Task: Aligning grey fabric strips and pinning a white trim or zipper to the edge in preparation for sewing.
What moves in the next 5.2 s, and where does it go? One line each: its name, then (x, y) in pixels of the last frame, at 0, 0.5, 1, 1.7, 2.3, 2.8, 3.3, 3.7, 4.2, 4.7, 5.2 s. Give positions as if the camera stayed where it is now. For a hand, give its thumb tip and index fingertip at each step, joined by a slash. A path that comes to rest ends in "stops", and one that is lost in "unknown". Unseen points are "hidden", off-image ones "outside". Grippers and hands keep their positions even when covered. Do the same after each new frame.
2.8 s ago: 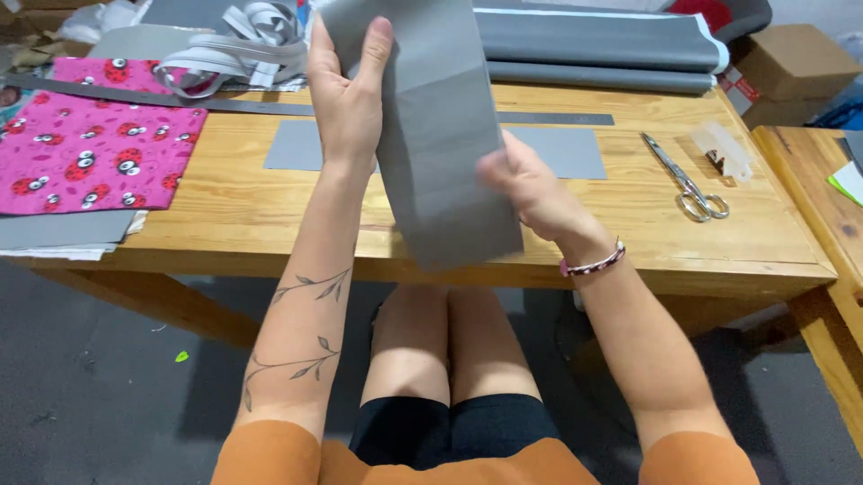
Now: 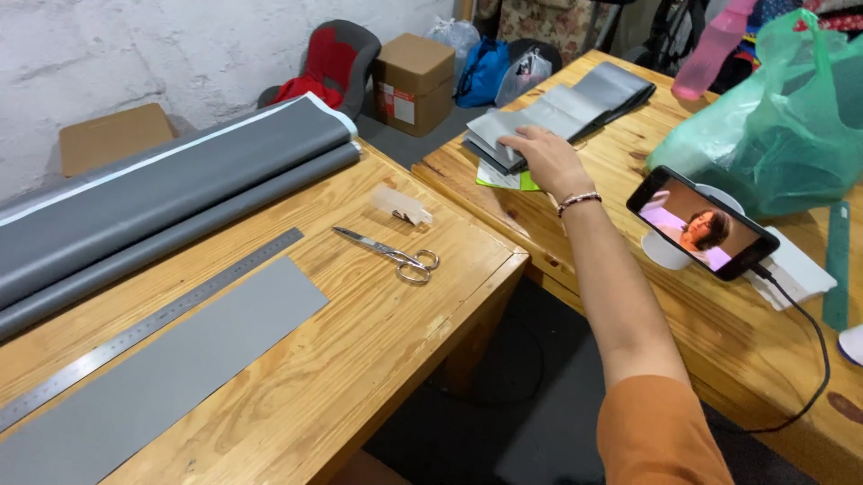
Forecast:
folded grey fabric piece: (556, 113) (561, 110) (508, 154) hidden hidden hidden hidden (451, 172) stops
flat grey fabric strip: (159, 370) (159, 370) (159, 370) outside (167, 481) outside stops
length of white zipper tape: hidden hidden hidden hidden hidden hidden outside outside (134, 466) (158, 454) (126, 470)
right hand: (535, 156)/(501, 141) (548, 141)/(530, 117) (505, 187)/(488, 153) outside/(152, 440) outside/(242, 441) outside outside (280, 395)/(271, 385) (324, 324)/(322, 302) (267, 413)/(280, 344) (275, 410)/(280, 347)

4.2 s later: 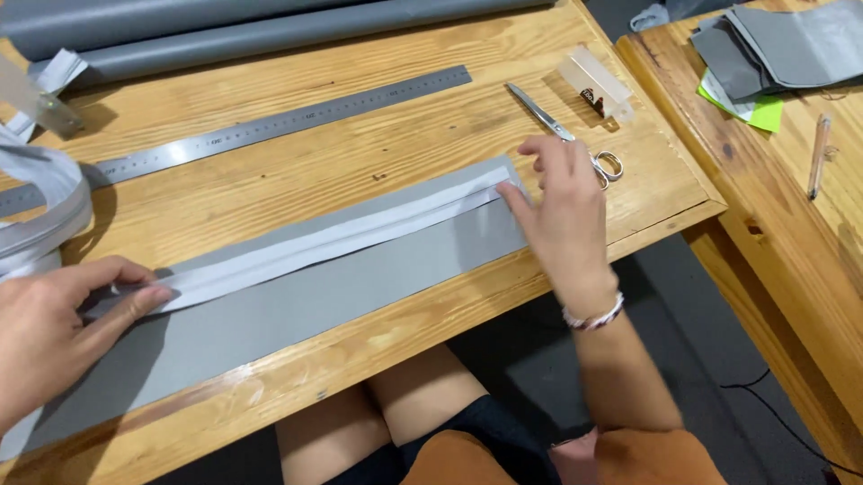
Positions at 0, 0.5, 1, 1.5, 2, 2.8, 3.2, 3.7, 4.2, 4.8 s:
tangled bundle of white zipper tape: (34, 195) (34, 195) (34, 195) (34, 195) (34, 195) outside outside outside outside outside
length of white zipper tape: (297, 252) (314, 252) (283, 252) (270, 261) (311, 236) (331, 228) (338, 213) (355, 231) stops
metal scissors: (566, 137) (566, 137) (566, 137) hidden hidden (560, 127) (560, 129) (381, 363) (285, 413) (207, 397)
left hand: (162, 295)/(149, 291) (168, 299)/(160, 304) (2, 331)/outside outside outside (37, 350)/(31, 341) (88, 339)/(85, 328) (69, 354)/(90, 347) (64, 374)/(85, 362) (81, 382)/(95, 373)
right hand: (504, 187)/(518, 161) (434, 255)/(460, 190) (437, 254)/(455, 193) unknown

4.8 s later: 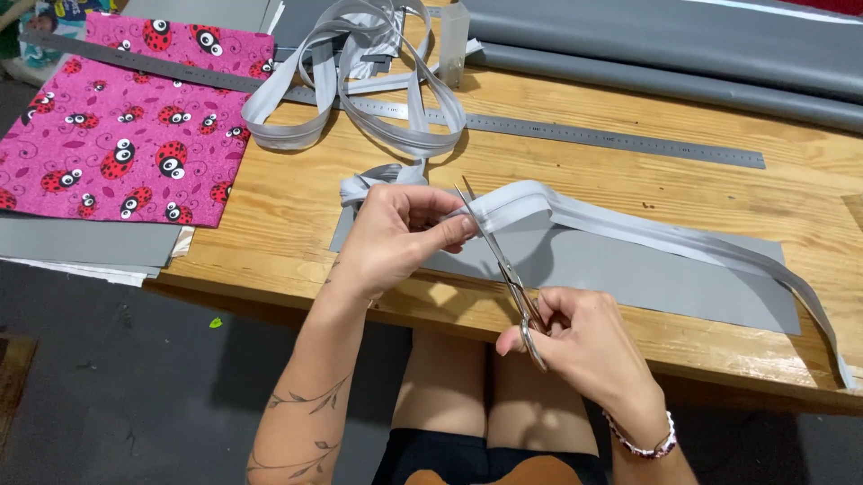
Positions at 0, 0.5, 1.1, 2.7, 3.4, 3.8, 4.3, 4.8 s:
flat grey fabric strip: (569, 260) (569, 260) (569, 260) (569, 260) (548, 256) (634, 277) (606, 291) (614, 272)
tangled bundle of white zipper tape: (357, 88) (369, 89) (384, 95) (233, 71) stops
length of white zipper tape: (661, 233) (663, 237) (682, 238) (644, 225) (610, 239) (691, 243) (716, 245) (723, 237)
metal scissors: (512, 280) (507, 265) (526, 269) (800, 189) (802, 171) stops
left hand: (476, 224)/(473, 225) (471, 236)/(471, 233) (460, 221)/(462, 213) (472, 195)/(482, 165) (451, 265)/(433, 215) (554, 268)/(532, 240) (571, 317)/(564, 280) (580, 300)/(584, 267)
right hand: (508, 342)/(557, 347) (488, 328)/(536, 324) (504, 317)/(551, 327) (822, 220)/(817, 215) (671, 261)/(641, 246) (749, 258)/(729, 236) (571, 252)/(553, 242) (569, 224)/(556, 210)

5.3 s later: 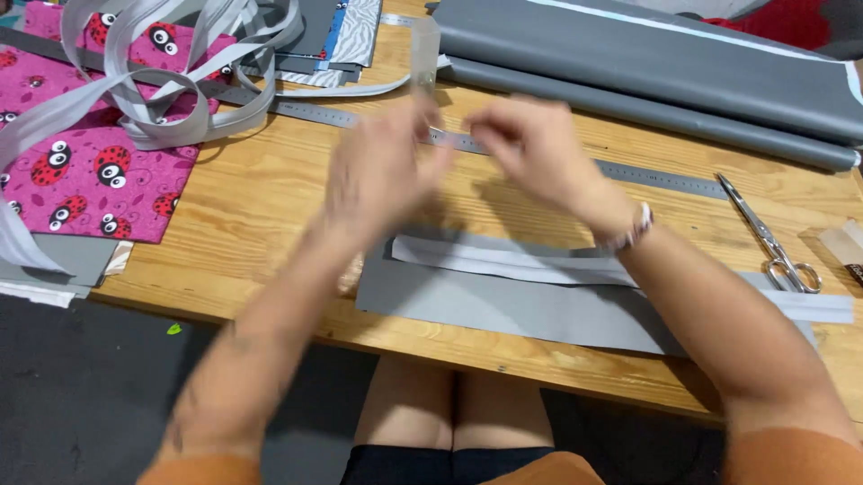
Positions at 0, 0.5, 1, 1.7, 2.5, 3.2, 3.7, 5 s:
length of white zipper tape: (614, 272) (614, 272) (614, 272) (614, 272) (614, 272) (614, 272) (614, 272) (541, 269)
translucent plastic pin container: (425, 57) (439, 73) (435, 86) (426, 171) (413, 153) (338, 117) (309, 113) (311, 115)
left hand: (447, 151)/(435, 125) (434, 74)/(446, 63) (450, 90)/(451, 61) (419, 185)/(434, 177) (419, 166)/(437, 128) (334, 119)/(345, 77) (316, 118)/(302, 56) (450, 349)/(406, 260)
right hand: (476, 132)/(466, 131) (457, 77)/(449, 70) (457, 76)/(473, 64) (434, 176)/(433, 171) (449, 162)/(445, 145) (470, 174)/(461, 157) (504, 162)/(499, 161) (485, 274)/(473, 261)

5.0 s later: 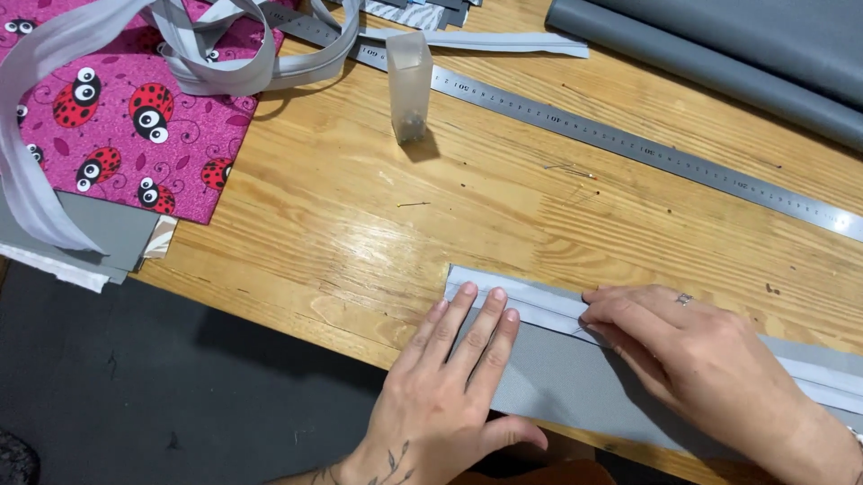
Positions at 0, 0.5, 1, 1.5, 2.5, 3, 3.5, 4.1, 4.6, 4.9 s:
flat grey fabric strip: (634, 397) (634, 397) (634, 397) (634, 397) (634, 397) (655, 399) (649, 397) (679, 394) stops
length of white zipper tape: (674, 337) (664, 323) (672, 325) (675, 329) (695, 339) (696, 347) (695, 348) (716, 354) (733, 353) (733, 348)
left hand: (557, 440)/(513, 312) (557, 428)/(508, 302) (555, 423)/(509, 301) (560, 428)/(504, 304) (561, 437)/(507, 312) (471, 280)/(486, 258) (469, 280)/(499, 249) (404, 261)/(419, 230) (599, 396)/(577, 319) (595, 384)/(579, 309)
right hand: (605, 337)/(590, 316) (596, 328)/(567, 310) (587, 319)/(568, 302) (500, 290)/(489, 276) (495, 279)/(498, 287) (502, 286)/(502, 286) (498, 295)/(523, 283) (593, 328)/(600, 313) (692, 349)/(658, 321) (736, 359)/(703, 329)

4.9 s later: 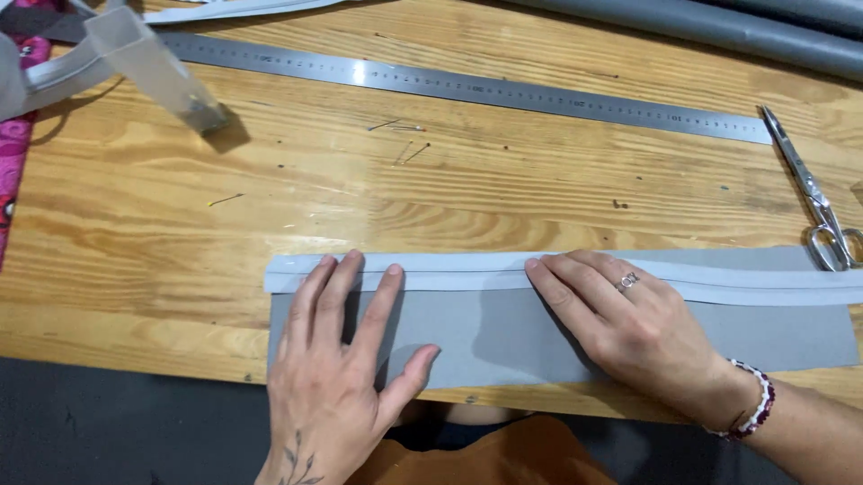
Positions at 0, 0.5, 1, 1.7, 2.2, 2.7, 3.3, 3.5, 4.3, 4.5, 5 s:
flat grey fabric strip: (553, 327) (553, 327) (553, 327) (553, 327) (553, 327) (553, 327) (553, 327) (553, 327) (458, 335) (369, 338) (379, 335)
length of white zipper tape: (573, 272) (582, 273) (570, 281) (571, 280) (566, 277) (564, 274) (567, 276) (566, 276) (468, 282) (376, 289) (383, 286)
dark-headed sewing pin: (307, 261) (307, 261) (307, 261) (307, 261) (307, 261) (307, 261) (307, 261) (307, 261) (191, 287) (77, 284) (80, 268)
dark-headed sewing pin: (418, 152) (418, 152) (418, 152) (529, 245) (541, 263) (535, 262) (531, 262) (530, 263) (422, 273) (321, 278) hidden
left hand: (432, 342)/(397, 271) (477, 325)/(439, 268) (559, 356)/(530, 271) (562, 362)/(534, 273) (562, 359)/(538, 270) (567, 356)/(531, 272) (565, 349)/(530, 297) (558, 351)/(519, 311) (459, 379)/(429, 295) (343, 384)/(336, 297) (423, 325)/(398, 287)
right hand: (568, 284)/(535, 261) (580, 293)/(547, 263) (461, 203)/(462, 184) (536, 245)/(532, 243) (555, 271)/(554, 272) (550, 269)/(551, 270) (539, 263)/(542, 268) (539, 261)/(543, 272) (565, 252)/(577, 238) (554, 317)/(548, 275) (552, 287)/(545, 273)

